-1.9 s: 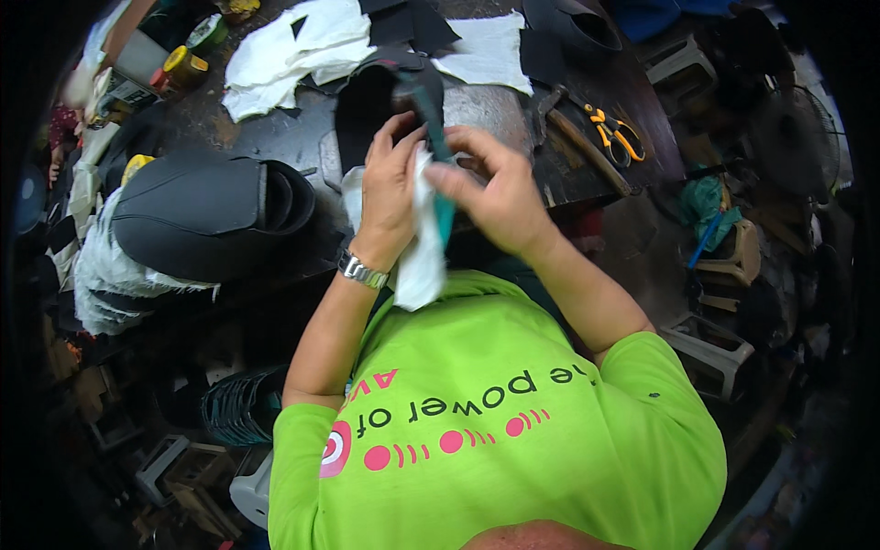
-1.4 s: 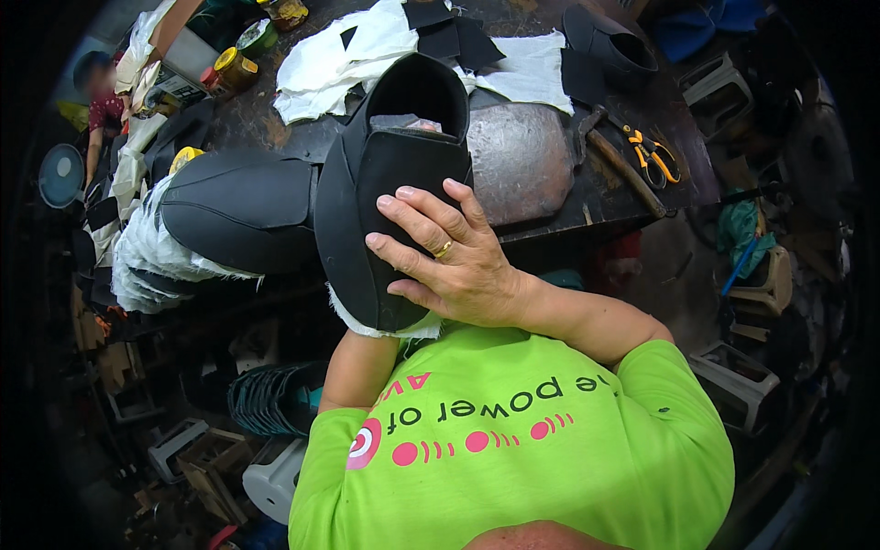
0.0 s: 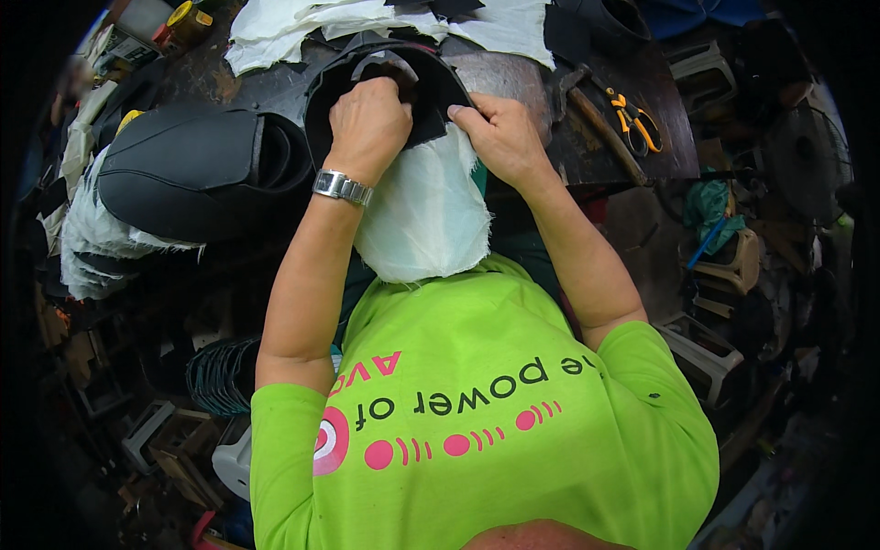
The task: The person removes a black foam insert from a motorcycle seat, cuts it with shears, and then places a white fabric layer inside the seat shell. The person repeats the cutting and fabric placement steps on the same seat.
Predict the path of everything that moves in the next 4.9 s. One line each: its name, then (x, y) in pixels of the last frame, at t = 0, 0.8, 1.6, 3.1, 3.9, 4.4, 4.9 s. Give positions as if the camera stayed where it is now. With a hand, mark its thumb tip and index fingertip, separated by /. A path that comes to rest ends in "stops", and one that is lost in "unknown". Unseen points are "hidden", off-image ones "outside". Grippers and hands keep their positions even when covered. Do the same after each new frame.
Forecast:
black shoe upper with white and teal lining: (413, 144) (407, 144) (425, 136) stops
left hand: (401, 104)/(384, 101) (437, 157)/(437, 131) (420, 131)/(429, 121) (467, 216)/(462, 137) (461, 152)/(465, 113) (463, 162)/(464, 115) (461, 163)/(460, 130)
right hand: (450, 109)/(455, 116) (465, 160)/(466, 101) (488, 151)/(475, 135) (464, 100)/(470, 89) (485, 148)/(490, 137) (484, 126)/(497, 131) (491, 119)/(471, 90)

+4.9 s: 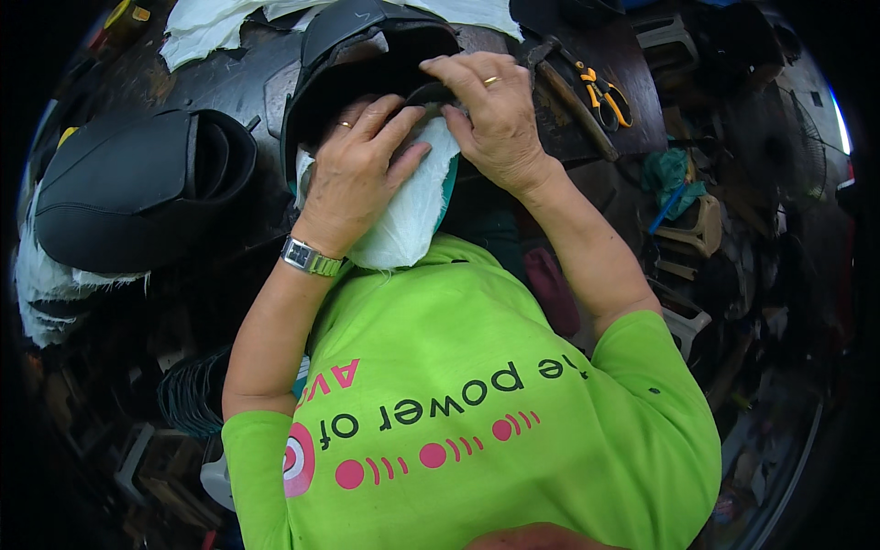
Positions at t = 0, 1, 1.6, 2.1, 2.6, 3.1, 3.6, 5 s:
black shoe upper with white and teal lining: (385, 117) (389, 120) (391, 117) (420, 110) (417, 87) (416, 83) (411, 87) (404, 97)
left hand: (420, 146)/(419, 110) (404, 153)/(416, 115) (404, 153)/(421, 118) (407, 141)/(410, 85) (360, 154)/(376, 119) (384, 138)/(383, 120) (380, 177)/(379, 144) (363, 124)/(352, 118)
right hand: (453, 96)/(433, 65) (458, 122)/(442, 117) (463, 145)/(448, 129) (485, 63)/outside (402, 188)/(408, 97) (400, 164)/(406, 121) (412, 139)/(407, 120) (401, 153)/(398, 130)

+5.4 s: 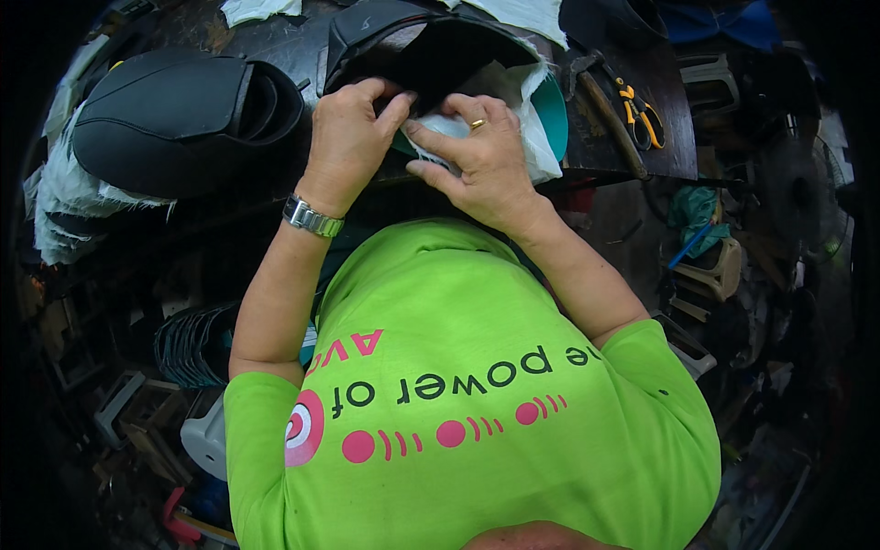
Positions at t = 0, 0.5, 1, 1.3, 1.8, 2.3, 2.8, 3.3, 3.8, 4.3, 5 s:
black shoe upper with white and teal lining: (447, 85) (445, 86) (436, 90) (435, 92) (440, 85) (454, 79) (445, 105) (447, 108) (449, 97) (458, 98) (448, 90)
left hand: (410, 95)/(399, 94) (410, 123)/(401, 86) (387, 135)/(388, 106) (381, 151)/(384, 130) (403, 222)/(430, 165) (408, 198)/(423, 151) (389, 105)/(402, 71) (403, 119)/(395, 71) (403, 105)/(398, 64) (392, 110)/(400, 84) (372, 95)/(373, 41)
right hand: (415, 173)/(410, 135) (427, 129)/(419, 102) (427, 122)/(417, 110) (430, 127)/(417, 116) (417, 151)/(410, 110) (413, 116)/(408, 48) (429, 61)/(420, 48) (428, 58)/(437, 57) (430, 47)/(435, 34) (398, 127)/(417, 61) (402, 142)/(386, 81)

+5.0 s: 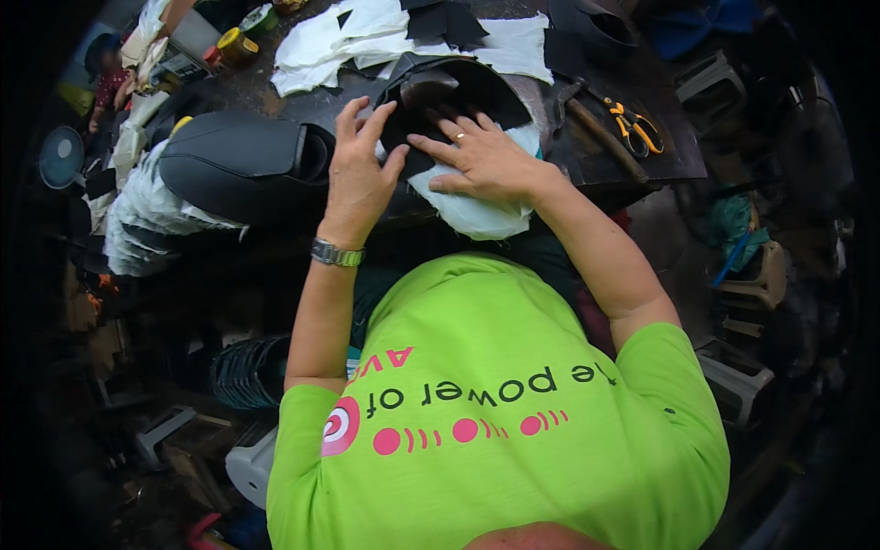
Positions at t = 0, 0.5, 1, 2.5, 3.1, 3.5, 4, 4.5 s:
black shoe upper with white and teal lining: (461, 137) (467, 133) (465, 129) (465, 129) (465, 129) (465, 129) (473, 141) (487, 148)
hammer with wooden handle: (595, 131) (595, 131) (595, 131) (595, 131) (595, 131) (595, 131) (597, 127) (499, 139)
left hand: (400, 148)/(394, 104) (411, 151)/(396, 111) (370, 173)/(384, 152) (417, 213)/(420, 165) (406, 204)/(403, 186) (431, 229)/(428, 218) (427, 44)/(416, 5) (463, 64)/(448, 53)
right hand: (431, 185)/(412, 136) (438, 161)/(421, 126) (391, 249)/(361, 159) (422, 194)/(411, 211) (412, 211)/(409, 210) (458, 227)/(462, 226) (609, 146)/(606, 115) (508, 146)/(486, 105)

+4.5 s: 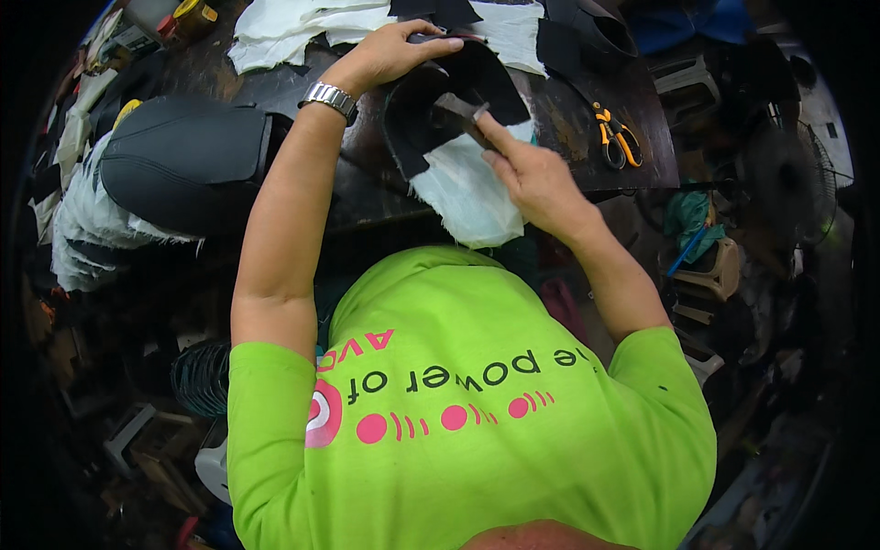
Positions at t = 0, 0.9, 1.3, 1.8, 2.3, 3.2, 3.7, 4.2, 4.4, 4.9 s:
black shoe upper with white and teal lining: (461, 137) (439, 145) (425, 154) (421, 153) (445, 152) (489, 115) (491, 117) (462, 140) (460, 139) (451, 156)
hammer with wooden handle: (488, 140) (477, 101) (538, 147) (509, 117) (515, 156) (492, 159) (513, 186) (507, 141) (518, 148) (580, 140)
left hand: (453, 50)/(434, 35) (449, 41)/(427, 39) (469, 57)/(423, 45) (472, 61)/(426, 53) (461, 40)/(446, 36) (403, 79)/(403, 49) (416, 84)/(415, 53) (421, 64)/(414, 53) (421, 59)/(415, 53) (446, 83)/(445, 67)
right hand: (497, 149)/(480, 103) (472, 122)/(458, 81) (518, 173)/(508, 125) (504, 140)/(504, 99) (510, 167)/(506, 124) (496, 179)/(492, 135) (516, 204)/(515, 167) (518, 172)/(519, 132) (513, 175)/(511, 127) (578, 159)/(585, 130)

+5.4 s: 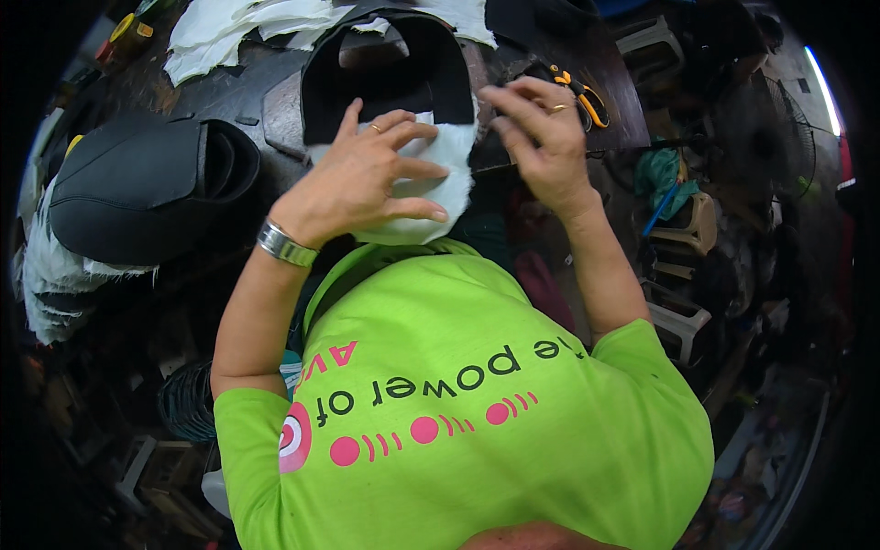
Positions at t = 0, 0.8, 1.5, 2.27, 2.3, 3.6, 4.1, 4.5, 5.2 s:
black shoe upper with white and teal lining: (392, 124) (388, 126) (386, 105) (388, 105) (388, 104) (428, 92) (409, 110) (404, 121) (441, 74)
hammer with wooden handle: (539, 99) (539, 99) (487, 147) (519, 83) (513, 79) (575, 76) (416, 50) (438, 65) hidden
left hand: (434, 220)/(435, 173) (423, 210)/(425, 163) (415, 193)/(431, 168) (344, 116)/(343, 99) (335, 110)/(334, 94) (383, 128)/(361, 118) (361, 146)/(340, 140) (347, 151)/(329, 141) (293, 112)/(323, 75)
right hand: (498, 127)/(491, 96) (481, 127)/(487, 114) (491, 153)/(491, 103) (505, 96)/(507, 69) (500, 93)/(500, 64) (558, 70)/(563, 42) (398, 73)/(400, 42) (427, 76)/(431, 47) (529, 109)/(539, 85)

